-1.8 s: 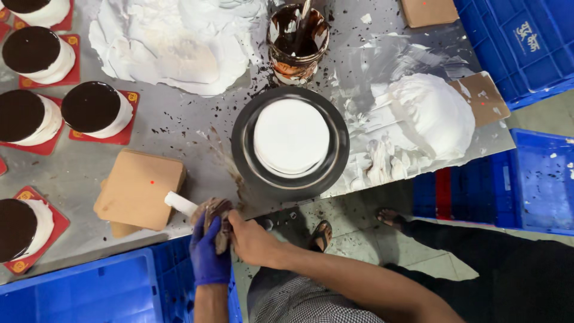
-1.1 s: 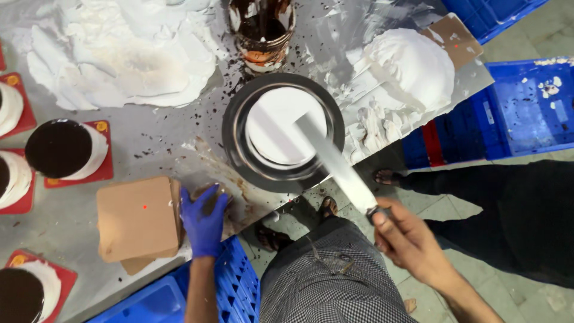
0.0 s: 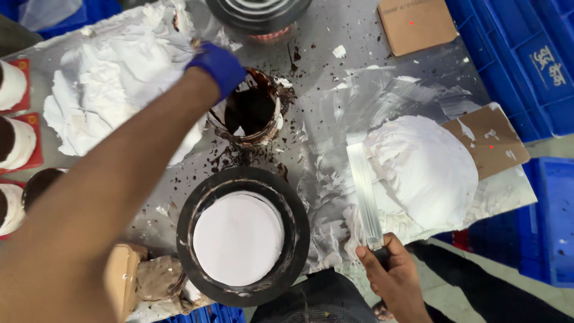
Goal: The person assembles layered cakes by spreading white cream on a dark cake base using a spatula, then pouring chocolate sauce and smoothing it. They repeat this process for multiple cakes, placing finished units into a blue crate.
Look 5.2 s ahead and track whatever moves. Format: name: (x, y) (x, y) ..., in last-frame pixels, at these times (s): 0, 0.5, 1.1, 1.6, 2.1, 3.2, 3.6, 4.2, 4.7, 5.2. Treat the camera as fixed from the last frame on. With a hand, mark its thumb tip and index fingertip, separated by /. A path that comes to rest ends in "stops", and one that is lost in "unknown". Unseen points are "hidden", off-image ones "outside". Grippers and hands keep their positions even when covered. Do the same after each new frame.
long metal spatula with black handle: (370, 215) (357, 221) (351, 282) (368, 265) (363, 257) (293, 244) (293, 247) (292, 253) (289, 256) (252, 282)
chocolate-coated ladle: (235, 90) (223, 103) (189, 147) (202, 262) (201, 247) hidden hidden hidden hidden hidden
round black cake turntable: (243, 236) (243, 236) (243, 236) (243, 236) (243, 236) (249, 218) (244, 226) (244, 233) (242, 235) (240, 238)
round white-frosted cake: (238, 239) (238, 239) (238, 239) (238, 239) (238, 239) (245, 221) (240, 229) (239, 233) (237, 236) (234, 240)
left hand: (221, 74)/(224, 68) (202, 106)/(189, 106) (163, 178)/(164, 173) (161, 309)/(156, 303) (178, 302)/(175, 290) (200, 234)/(207, 229) (229, 277)/(238, 267) (278, 297)/(284, 286) (279, 299)/(282, 282) (284, 306)/(286, 289)
right hand: (360, 250)/(367, 252) (347, 254)/(353, 252) (331, 312)/(342, 312) (374, 298)/(363, 300) (371, 287)/(364, 261) (329, 273)/(307, 254) (330, 278)/(308, 260) (321, 280)/(304, 265) (317, 284)/(302, 270) (296, 301)/(277, 290)

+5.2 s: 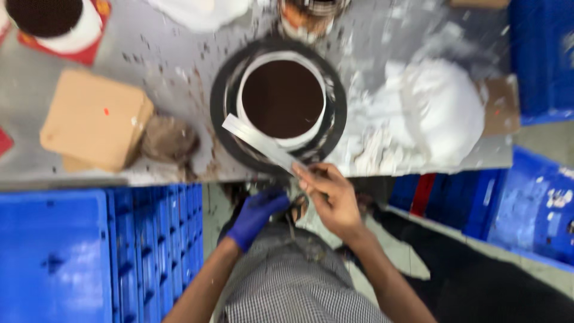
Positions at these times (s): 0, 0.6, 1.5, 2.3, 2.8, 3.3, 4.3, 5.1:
long metal spatula with black handle: (278, 156) (359, 45) (391, 131) (321, 154) (321, 155) (324, 155) (327, 154) (334, 160)
round white-frosted cake: (282, 100) (282, 100) (282, 100) (286, 102) (288, 100) (290, 99) stops
left hand: (282, 203)/(283, 194) (249, 187)/(248, 176) (191, 129)/(204, 120) (221, 146)/(259, 140) (226, 152)/(262, 148) (226, 155)/(262, 153) (227, 159)/(262, 157) (226, 162)/(259, 162)
right hand: (314, 183)/(304, 165) (366, 84)/(368, 63) (387, 165)/(392, 141) (341, 174)/(321, 153) (337, 175)/(320, 154) (335, 173)/(318, 155) (337, 170)/(320, 153) (342, 173)/(330, 159)

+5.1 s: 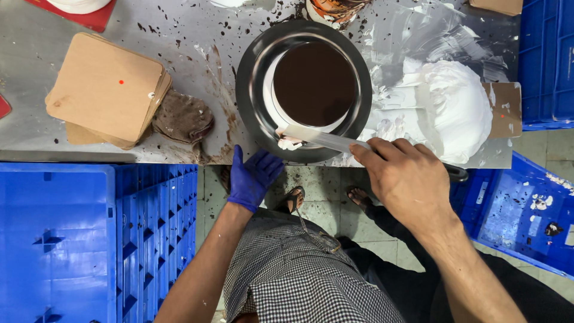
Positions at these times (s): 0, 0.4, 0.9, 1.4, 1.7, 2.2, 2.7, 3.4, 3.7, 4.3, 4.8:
long metal spatula with black handle: (361, 149) (412, 173) (385, 169) (374, 129) (351, 145) (374, 176) (363, 195) (339, 164) (336, 163) (374, 171) (390, 200)
round black cake turntable: (303, 92) (298, 90) (287, 90) (298, 94) (301, 91) (301, 91) (300, 91) (304, 92) (304, 92) (303, 91) (306, 95)
round white-frosted cake: (311, 87) (301, 85) (287, 84) (302, 88) (308, 86) (308, 86) (305, 82) (310, 85) stops
left hand: (236, 146)/(267, 150) (221, 149)/(256, 148) (233, 163)/(266, 161) (227, 82)/(241, 85) (290, 177)/(293, 171) (270, 185)/(275, 178) (278, 165)/(281, 161) (164, 80)/(182, 68) (211, 126)/(232, 121) (263, 142)/(268, 142) (174, 111)/(138, 91)
right hand: (368, 162)/(357, 147) (426, 192)/(419, 175) (372, 198)/(381, 186) (371, 168)/(382, 148) (352, 177)/(359, 153) (372, 202)/(385, 183) (356, 230)/(364, 213) (359, 194)/(355, 174) (358, 195)/(353, 174) (376, 193)/(371, 185) (390, 224)/(385, 218)

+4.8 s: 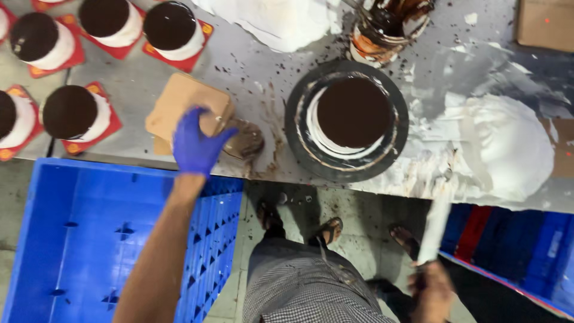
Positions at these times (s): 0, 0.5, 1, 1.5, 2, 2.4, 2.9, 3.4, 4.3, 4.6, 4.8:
long metal spatula with black handle: (433, 235) (413, 157) (356, 158) (297, 203) (249, 170) (376, 187) (304, 179) (322, 180) (318, 175) stops
round white-frosted cake: (351, 116) (351, 116) (338, 114) (257, 166) (191, 153) (217, 207) (124, 117) (132, 79) (143, 77) stops
square red cake board with brown back: (187, 109) (173, 149) (276, 151) (242, 180) (207, 166) (233, 207) (143, 130) (135, 93) (143, 89) stops
left hand: (233, 133)/(208, 116) (159, 166)/(157, 165) (265, 153)/(274, 144) (204, 178)/(237, 163) (156, 161)/(197, 134) (176, 221)/(211, 188) (90, 141)/(123, 106) (96, 97)/(129, 66) (108, 97)/(135, 77) (149, 94)/(152, 90) (158, 105)/(149, 93)
right hand: (433, 262)/(427, 255) (414, 190)/(424, 170) (357, 172)/(359, 155) (307, 217)/(304, 203) (272, 179)/(269, 170) (430, 209)/(417, 204) (336, 194)/(321, 189) (344, 205)/(339, 200) (341, 202)/(337, 196) stops

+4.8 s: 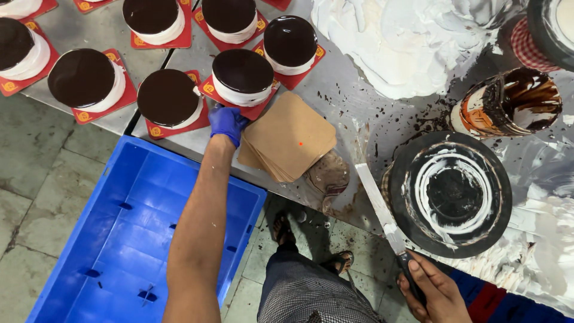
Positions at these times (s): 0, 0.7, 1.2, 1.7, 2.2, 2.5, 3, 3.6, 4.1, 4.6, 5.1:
long metal spatula with black handle: (389, 226) (264, 182) (204, 127) (287, 145) (398, 201) (401, 216) (418, 211) (487, 259) (439, 244) (474, 290) (423, 284)
round black cake turntable: (450, 194) (450, 194) (450, 194) (450, 194) (450, 194) (450, 194) (450, 194) (434, 192) (457, 194) stops
round white-frosted cake: (242, 77) (137, 69) (80, 156) (160, 135) (229, 83) (231, 84) (225, 87) stops
square red cake board with brown back: (240, 90) (148, 93) (99, 174) (170, 150) (231, 96) (231, 95) (224, 95) stops
chocolate-topped cake on red board: (170, 100) (170, 100) (165, 79) (156, 71) stops
left hand: (240, 107)/(233, 92) (150, 130)/(136, 114) (102, 222)/(88, 198) (170, 186)/(161, 167) (225, 115)/(220, 102) (225, 115)/(223, 100) (216, 121)/(211, 115) (369, 155)/(367, 156) outside/(406, 310) (369, 262)/(370, 248) (363, 269)/(370, 262)
right hand: (414, 262)/(404, 253) (287, 200)/(282, 200) (214, 136)/(211, 144) (311, 162)/(305, 160) (416, 232)/(409, 218) (418, 250)/(413, 236) (426, 254)/(421, 237) (479, 285)/(495, 267) (445, 287)/(456, 256) (466, 314)/(475, 296) (410, 315)/(424, 299)

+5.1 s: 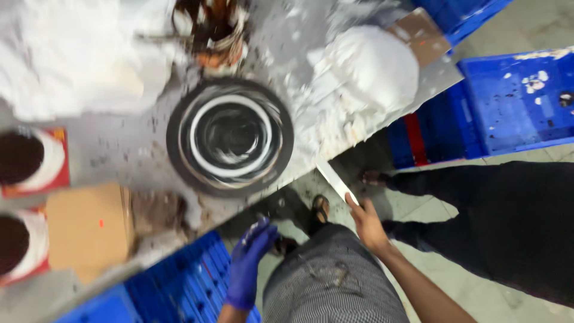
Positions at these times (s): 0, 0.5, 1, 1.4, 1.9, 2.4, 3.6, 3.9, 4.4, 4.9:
long metal spatula with black handle: (339, 186) (474, 110) (532, 61) (514, 69) (510, 70) (511, 75) (303, 132) (283, 163) (381, 150) (347, 144)
dark round cake base: hidden hidden outside outside outside outside (175, 160) (194, 147) (229, 139) (229, 140)
left hand: (262, 240)/(269, 226) (345, 82)/(344, 54) outside outside outside outside (161, 156)/(156, 145) (176, 152)/(178, 139) (223, 138)/(211, 136) (219, 142)/(209, 140)
right hand: (353, 214)/(348, 195) (455, 145)/(473, 125) (497, 91)/(519, 77) (489, 94)/(505, 82) (490, 92)/(503, 82) (492, 97)/(505, 88) (328, 156)/(323, 135) (306, 190)/(296, 163) (394, 181)/(394, 157) (355, 163)/(348, 143)

